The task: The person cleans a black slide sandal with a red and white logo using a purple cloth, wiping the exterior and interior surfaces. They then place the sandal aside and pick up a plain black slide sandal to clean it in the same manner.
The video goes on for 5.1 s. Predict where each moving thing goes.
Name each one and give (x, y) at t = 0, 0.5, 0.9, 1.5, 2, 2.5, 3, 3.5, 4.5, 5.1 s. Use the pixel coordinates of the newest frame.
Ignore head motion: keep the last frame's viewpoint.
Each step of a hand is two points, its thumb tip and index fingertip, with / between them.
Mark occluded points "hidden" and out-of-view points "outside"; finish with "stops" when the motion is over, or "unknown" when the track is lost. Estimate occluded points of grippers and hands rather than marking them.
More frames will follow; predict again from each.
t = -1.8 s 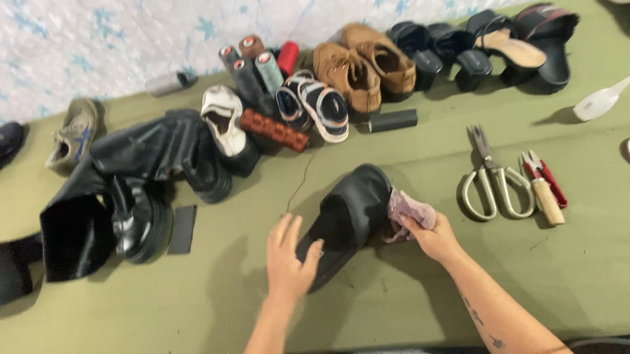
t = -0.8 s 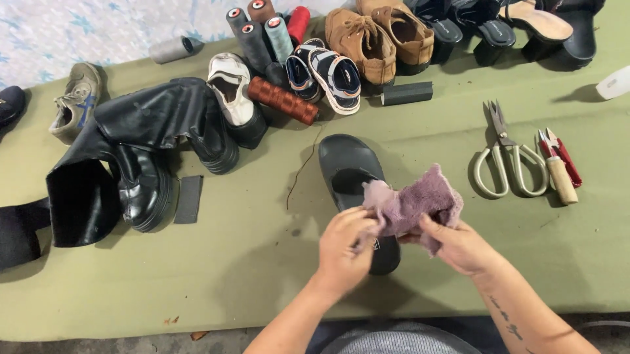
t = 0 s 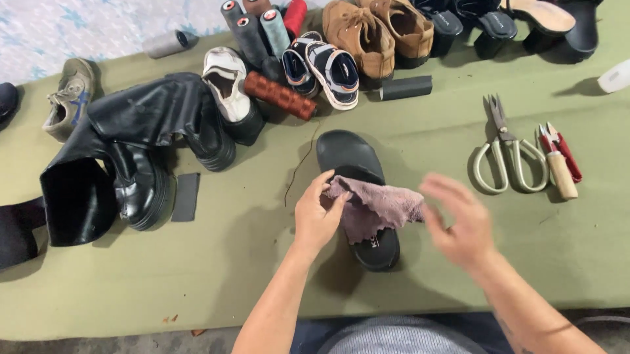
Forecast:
purple cloth: (376, 207) (397, 205) (396, 205) (394, 204) (397, 203) (376, 210) (377, 204) (396, 200) (376, 205) (370, 200)
left hand: (345, 197)/(333, 173) (352, 178)/(339, 157) (336, 176)/(333, 157) (329, 173)/(330, 155) (338, 176)/(333, 155) (340, 176)/(336, 156) (336, 175)/(331, 154) (337, 176)/(333, 154) (339, 177)/(335, 155) (350, 182)/(334, 154)
right hand: (418, 212)/(416, 192) (350, 218)/(347, 196) (340, 197)/(340, 195) (344, 193)/(337, 187) (354, 199)/(347, 193) (370, 230)/(350, 224) (366, 227)/(359, 226) (353, 198)/(348, 194) (363, 222)/(352, 221) (365, 227)/(367, 202)

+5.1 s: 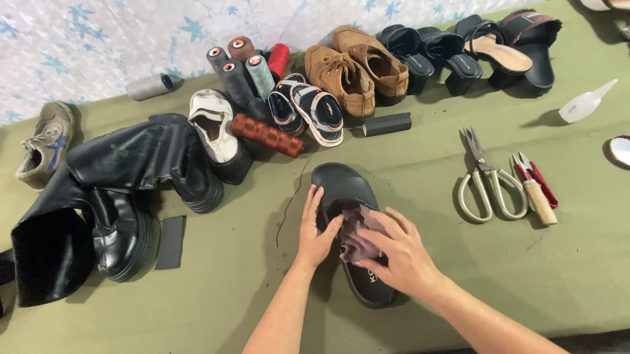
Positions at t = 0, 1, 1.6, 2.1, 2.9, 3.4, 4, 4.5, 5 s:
black KOLA slide sandal: (354, 233) (354, 232) (352, 225) (354, 225) (356, 227) (363, 218) (366, 221) (367, 222) (373, 223)
purple cloth: (361, 234) (360, 234) (351, 231) (384, 222) (369, 223) (398, 217) (354, 228) (360, 247) (366, 268)
left hand: (340, 217)/(322, 189) (337, 201)/(332, 181) (330, 197)/(329, 180) (335, 202)/(331, 180) (341, 205)/(332, 181) (347, 210)/(335, 181) (345, 205)/(336, 178) (340, 210)/(341, 181) (357, 212)/(344, 182)
right hand: (359, 262)/(358, 237) (347, 247)/(340, 231) (356, 249)/(347, 239) (343, 216)/(341, 213) (364, 233)/(362, 229) (370, 215)/(372, 215) (363, 223)/(357, 218) (367, 245)/(359, 242) (380, 272)/(365, 268)

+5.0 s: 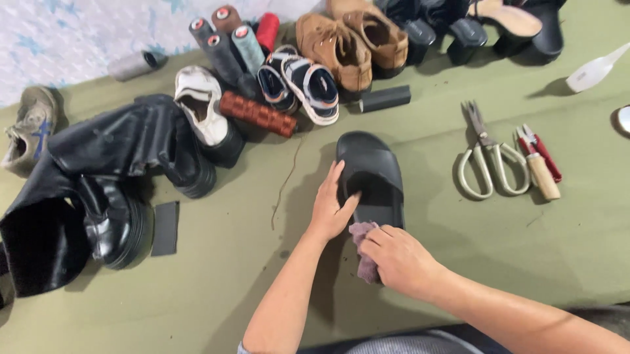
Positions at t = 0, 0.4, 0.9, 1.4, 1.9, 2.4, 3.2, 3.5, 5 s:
black KOLA slide sandal: (373, 204) (369, 201) (370, 205) (357, 201) (349, 199) (353, 200) (369, 204) (371, 206) (358, 224)
purple cloth: (367, 250) (356, 235) (355, 237) (425, 261) (466, 204) (446, 214) (460, 213) (454, 225) (380, 228)
left hand: (357, 193)/(343, 162) (351, 187)/(340, 162) (350, 192)/(341, 165) (331, 184)/(331, 171) (328, 181)/(330, 168) (330, 181)/(330, 167) (353, 188)/(346, 175) (346, 197)/(338, 187) (358, 202)/(365, 189)
right hand: (382, 253)/(366, 250) (369, 247)/(356, 242) (368, 250)/(347, 238) (428, 250)/(409, 254) (485, 190)/(481, 182) (464, 197)/(460, 195) (497, 176)/(463, 181) (464, 200)/(457, 203) (393, 250)/(370, 220)

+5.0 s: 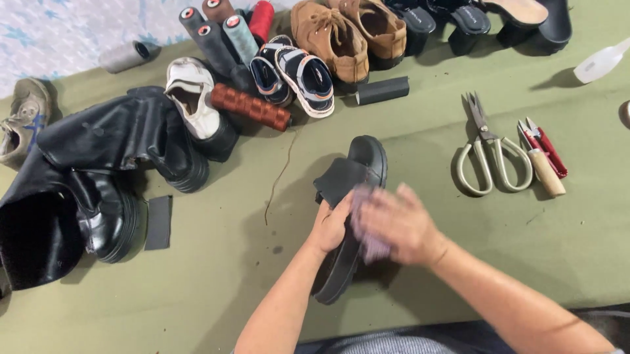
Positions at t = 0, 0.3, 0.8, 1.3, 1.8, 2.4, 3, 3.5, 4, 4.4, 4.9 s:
purple cloth: (370, 224) (369, 227) (366, 245) (370, 236) (369, 244) (385, 193) (381, 211) (364, 245) (360, 262) (372, 210) (389, 183)
right hand: (383, 247)/(360, 215) (379, 263)/(361, 223) (381, 273)/(356, 241) (374, 260)/(363, 232) (381, 258)/(362, 239) (391, 215)/(378, 199) (387, 236)/(372, 219) (370, 254)/(356, 244) (351, 278)/(352, 259) (376, 229)/(366, 210) (394, 195)/(385, 186)

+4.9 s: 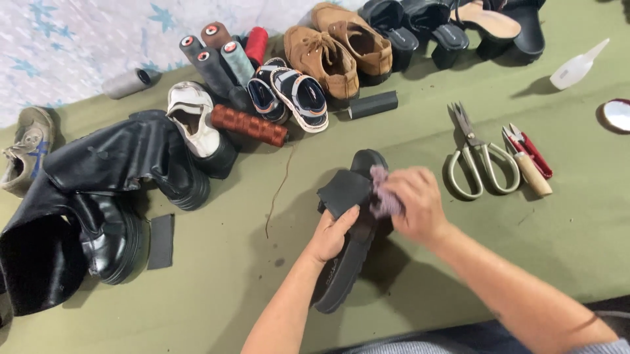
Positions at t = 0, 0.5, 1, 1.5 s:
purple cloth: (385, 192) (380, 181) (387, 163) (390, 180)
right hand: (391, 203)/(382, 195) (386, 182)/(376, 178) (392, 169)/(386, 161) (395, 183)/(387, 174)

